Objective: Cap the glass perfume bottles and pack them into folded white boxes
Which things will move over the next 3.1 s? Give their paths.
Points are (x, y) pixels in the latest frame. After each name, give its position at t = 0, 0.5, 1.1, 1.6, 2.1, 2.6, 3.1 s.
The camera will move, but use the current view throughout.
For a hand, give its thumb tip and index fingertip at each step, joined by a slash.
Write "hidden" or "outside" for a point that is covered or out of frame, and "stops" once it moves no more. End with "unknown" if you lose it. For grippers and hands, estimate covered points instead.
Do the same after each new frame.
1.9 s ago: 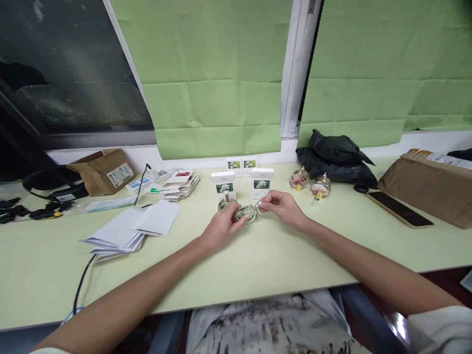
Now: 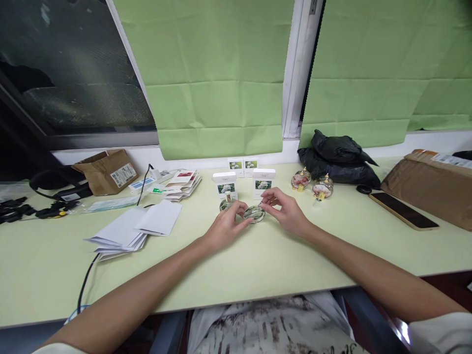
small gold perfume cap: (315, 204) (315, 204) (309, 199) (267, 200) (256, 205) (255, 207) (259, 204)
right hand: (263, 205)/(262, 199) (266, 206)/(263, 198) (306, 197)/(310, 196) (271, 201)/(265, 196) (261, 211)/(253, 200) (259, 218)/(254, 205) (262, 215)/(257, 198)

